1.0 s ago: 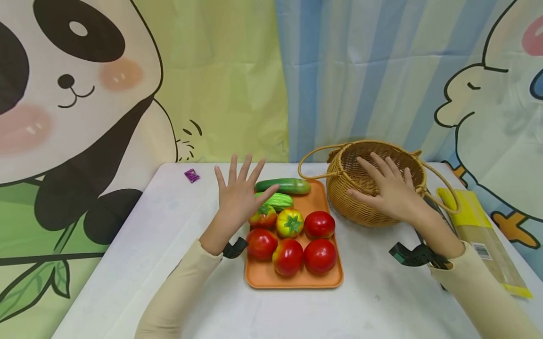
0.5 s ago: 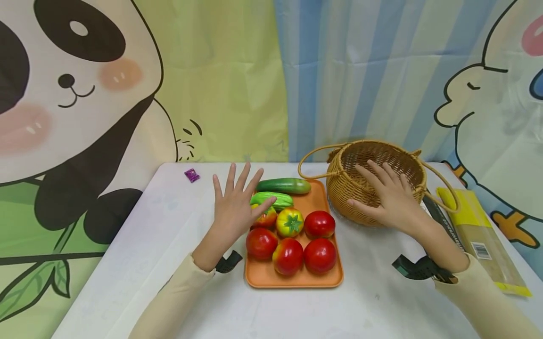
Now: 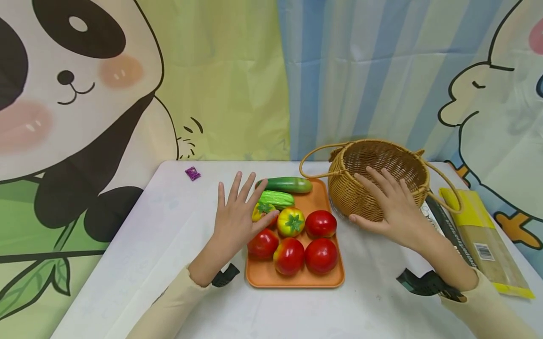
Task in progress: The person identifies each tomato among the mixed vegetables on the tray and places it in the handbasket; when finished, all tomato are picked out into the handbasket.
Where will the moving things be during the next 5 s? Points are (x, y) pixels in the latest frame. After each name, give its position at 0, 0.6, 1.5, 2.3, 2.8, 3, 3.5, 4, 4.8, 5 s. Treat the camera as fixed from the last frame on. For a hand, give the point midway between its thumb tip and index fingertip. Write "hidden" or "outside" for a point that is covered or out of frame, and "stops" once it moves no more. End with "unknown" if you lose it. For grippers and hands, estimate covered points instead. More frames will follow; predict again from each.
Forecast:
left hand: (269, 198) (266, 213) (247, 227) (250, 245) unknown
right hand: (352, 197) (346, 216) (324, 233) (318, 243) (317, 251) (315, 254) (311, 258) stops

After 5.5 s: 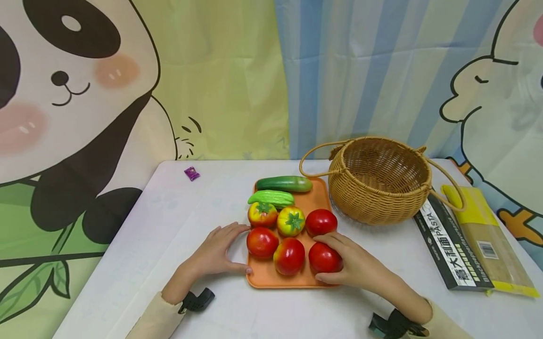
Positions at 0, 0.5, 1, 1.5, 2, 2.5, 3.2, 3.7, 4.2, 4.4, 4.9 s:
red tomato: (324, 258) (329, 251) (340, 236) (353, 223) (369, 206) (383, 191) (382, 177) (382, 169) stops
right hand: (313, 259) (317, 252) (328, 236) (340, 224) (359, 207) (373, 192) (372, 177) (372, 168) stops

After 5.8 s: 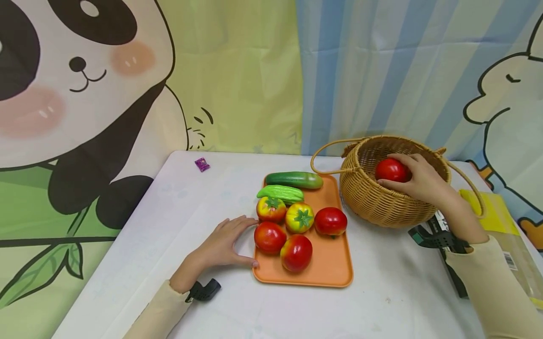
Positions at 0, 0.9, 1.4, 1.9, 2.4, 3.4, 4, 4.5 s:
right hand: (383, 169) (380, 172) (381, 172) (383, 173) (385, 176) (383, 187) (376, 198) (362, 208)

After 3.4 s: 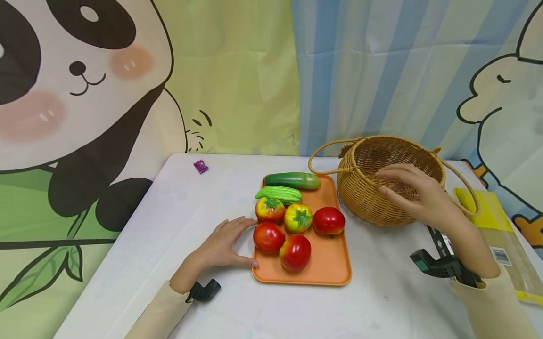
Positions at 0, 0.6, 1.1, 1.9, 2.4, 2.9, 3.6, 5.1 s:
red tomato: (328, 221) (328, 221) (328, 221) (328, 221) (328, 221) (329, 221) (329, 228) (331, 238)
right hand: (379, 186) (372, 196) (359, 206) (346, 218) (337, 220) (329, 223) (325, 230) (321, 239)

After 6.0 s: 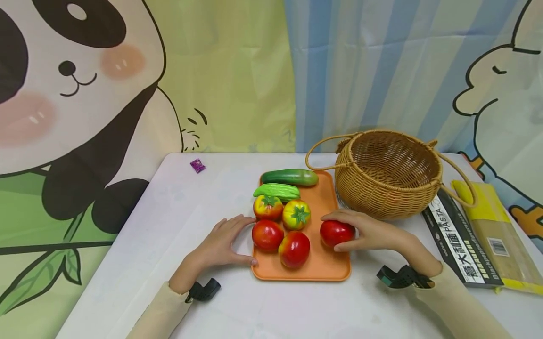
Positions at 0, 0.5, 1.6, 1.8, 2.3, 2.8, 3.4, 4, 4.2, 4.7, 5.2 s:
red tomato: (338, 234) (342, 232) (353, 216) (355, 213) (361, 203) (367, 197) (378, 187) (385, 173) (387, 168) (389, 163) (384, 161)
right hand: (327, 235) (331, 235) (343, 222) (346, 218) (351, 208) (358, 201) (369, 192) (378, 175) (381, 170) (381, 162) (376, 160)

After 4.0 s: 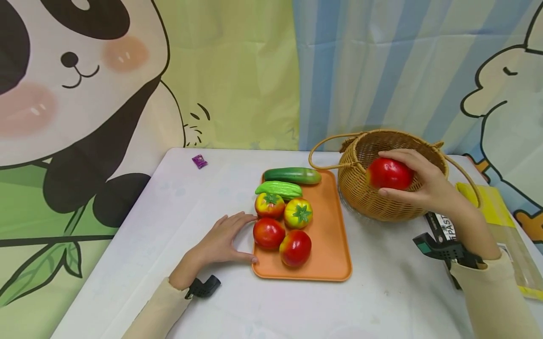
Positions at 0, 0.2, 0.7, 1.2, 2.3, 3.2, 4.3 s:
red tomato: (390, 174) (392, 169) (394, 164) (389, 162) (376, 172) (379, 178) (379, 178)
right hand: (382, 177) (386, 171) (386, 163) (381, 160) (375, 166) (377, 164) (372, 168)

